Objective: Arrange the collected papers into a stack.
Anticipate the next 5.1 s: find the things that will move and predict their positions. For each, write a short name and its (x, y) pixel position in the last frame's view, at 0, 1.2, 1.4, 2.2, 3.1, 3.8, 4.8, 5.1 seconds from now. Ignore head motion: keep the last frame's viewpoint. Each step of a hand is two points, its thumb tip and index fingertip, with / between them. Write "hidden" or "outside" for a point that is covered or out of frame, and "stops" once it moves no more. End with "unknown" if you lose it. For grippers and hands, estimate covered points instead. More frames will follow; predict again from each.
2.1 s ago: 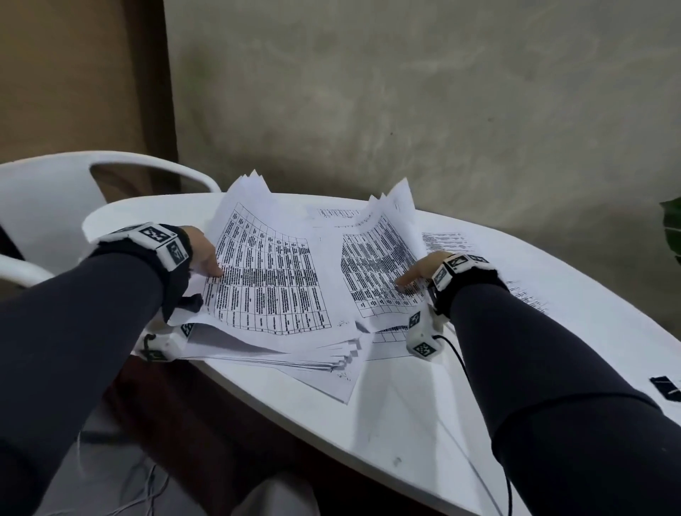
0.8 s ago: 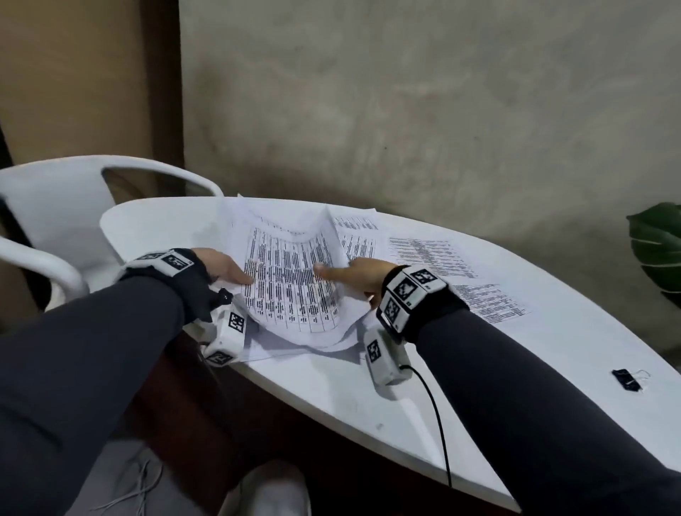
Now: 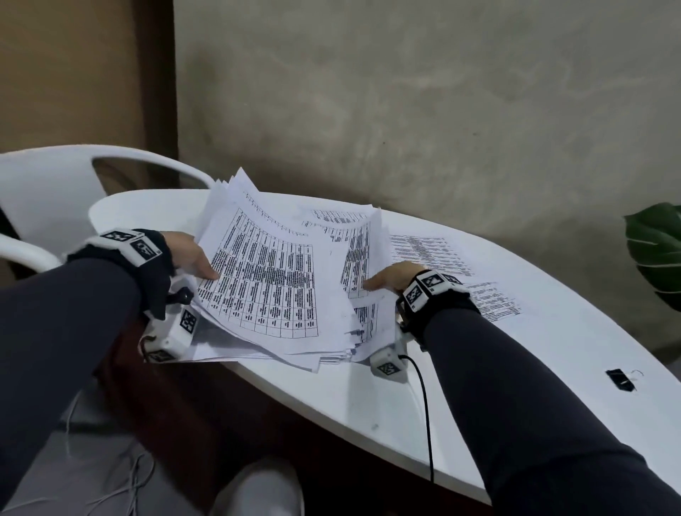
stack of printed papers: (268, 279) (270, 267) (260, 252) (278, 264) (274, 262) (281, 265) (332, 292) (326, 288)
small batch of printed sheets: (431, 257) (431, 257) (410, 254) (392, 257) (372, 239) (430, 153) (345, 290) hidden
left hand: (213, 279)/(197, 270) (235, 272)/(203, 278) (213, 256)/(213, 252) (225, 264)/(217, 264) (223, 270)/(222, 267) (232, 268)/(231, 265) (291, 278)/(270, 288) (269, 276)/(260, 281)
right hand: (361, 286)/(363, 288) (330, 253)/(343, 270) (391, 275)/(418, 262) (423, 270)/(445, 286) (394, 271)/(392, 263) (448, 183)/(483, 159) (400, 284)/(418, 299) (391, 278)/(388, 264)

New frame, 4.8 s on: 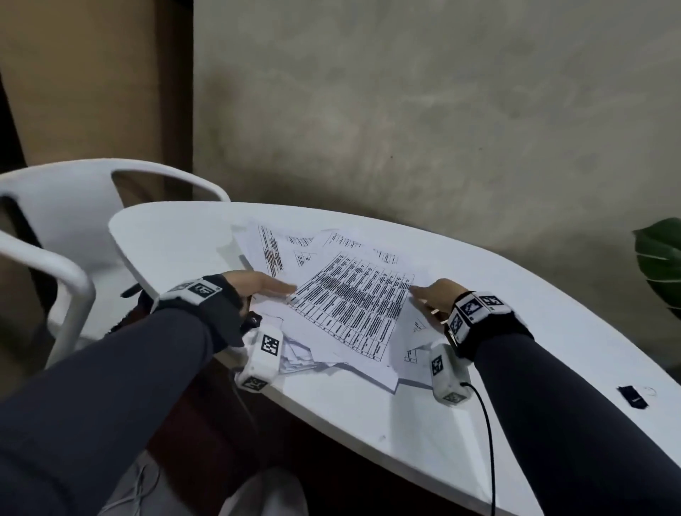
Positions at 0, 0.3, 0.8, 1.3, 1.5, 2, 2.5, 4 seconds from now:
stack of printed papers: (340, 303) (335, 299) (325, 291) (400, 194) (449, 148) (436, 215) (439, 205) (409, 227)
left hand: (301, 288)/(280, 298) (279, 286)/(269, 291) (291, 287)/(273, 285) (332, 229)/(340, 205) (390, 181)/(354, 170) (404, 211)/(368, 188) (415, 185)/(379, 177) (398, 156)/(350, 106)
right hand: (407, 296)/(426, 311) (399, 290)/(395, 276) (391, 294)/(376, 288) (444, 235)/(449, 239) (483, 199)/(495, 199) (484, 232)/(499, 241) (509, 195)/(525, 217) (510, 138)/(551, 104)

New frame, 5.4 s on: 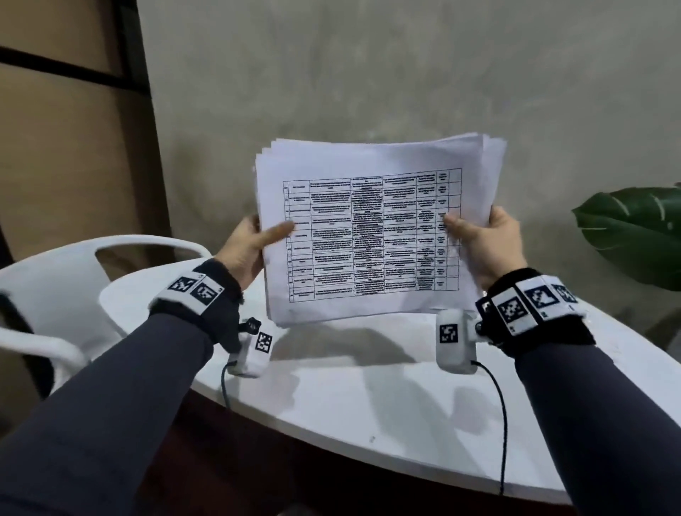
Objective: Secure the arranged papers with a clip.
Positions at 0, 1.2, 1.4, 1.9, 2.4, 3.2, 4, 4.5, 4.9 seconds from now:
stack of printed papers: (372, 232) (355, 279) (359, 250) (372, 213) (359, 271) (355, 274) (380, 226) (372, 294) (381, 274)
left hand: (298, 221)/(298, 211) (295, 278)/(289, 261) (326, 239)/(323, 225) (338, 188)/(298, 195) (301, 161)/(285, 171) (293, 147)/(278, 181) (304, 230)/(293, 217) (308, 302)/(303, 281) (337, 227)/(331, 215)
right hand: (443, 219)/(456, 201) (419, 249)/(489, 219) (376, 242)/(391, 204) (413, 196)/(442, 195) (430, 176)/(442, 186) (400, 141)/(448, 102) (464, 216)/(472, 206) (438, 302)/(446, 286) (405, 254)/(416, 243)

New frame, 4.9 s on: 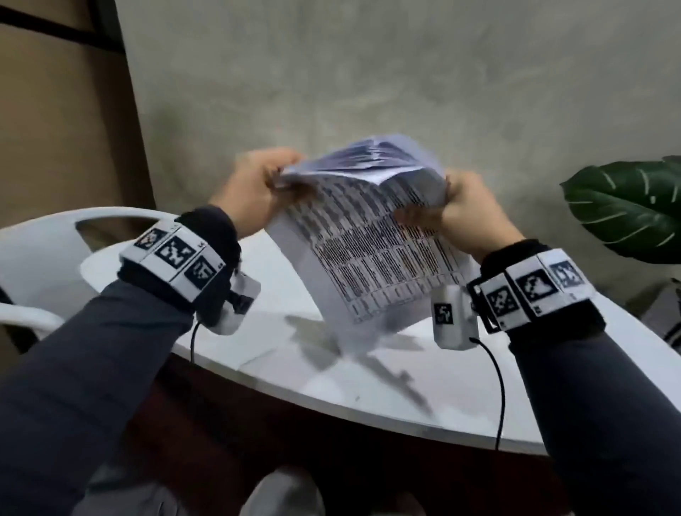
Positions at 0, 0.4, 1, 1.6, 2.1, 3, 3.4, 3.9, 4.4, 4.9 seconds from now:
stack of printed papers: (367, 239) (360, 201) (347, 240) (345, 239) (344, 240) (345, 241) (349, 233) (350, 237) (353, 241) (414, 226)
black binder clip: (576, 323) (576, 323) (576, 323) (576, 323) (576, 323) (576, 323) (576, 323) (576, 323) (576, 323) (548, 277)
left hand: (322, 191)/(317, 179) (309, 198)/(293, 187) (311, 249)/(291, 223) (302, 221)/(276, 183) (299, 158)/(275, 105) (317, 180)/(297, 164) (316, 201)/(302, 184) (319, 238)/(305, 230) (324, 247)/(313, 235) (390, 231)/(376, 223)
right hand: (392, 219)/(402, 207) (398, 212)/(404, 211) (389, 258)/(392, 247) (398, 178)/(403, 176) (406, 151)/(423, 117) (394, 184)/(396, 182) (381, 208)/(392, 213) (381, 244)/(388, 242) (392, 249)/(388, 240) (593, 276)/(606, 282)

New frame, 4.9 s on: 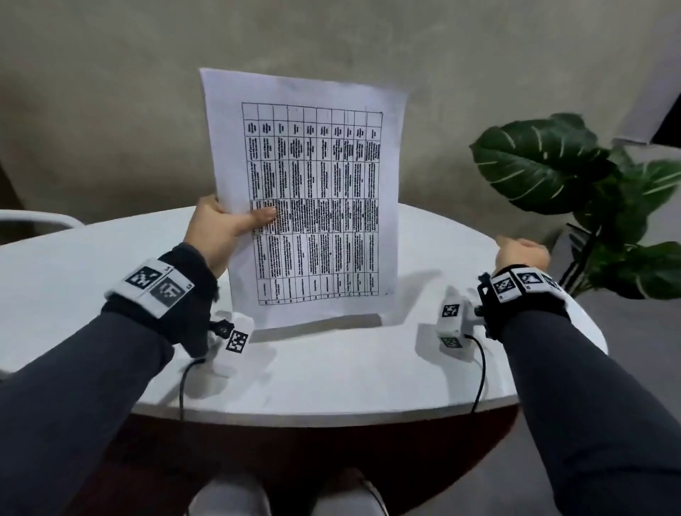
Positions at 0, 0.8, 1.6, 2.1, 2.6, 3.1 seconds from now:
stack of printed papers: (312, 202) (273, 211) (198, 241) (208, 233) (199, 209) (211, 168)
black binder clip: (445, 243) (413, 185) (12, 1) (2, 34) (52, 14) outside
left hand: (282, 210)/(271, 203) (240, 219)/(234, 205) (140, 254)/(154, 232) (150, 237)/(146, 225) (153, 222)/(141, 203) (164, 180)/(151, 167)
right hand: (496, 234)/(508, 238) (417, 182)/(424, 184) (175, 59)/outside (184, 76)/(175, 30) (195, 117)/(180, 65) (270, 69)/outside

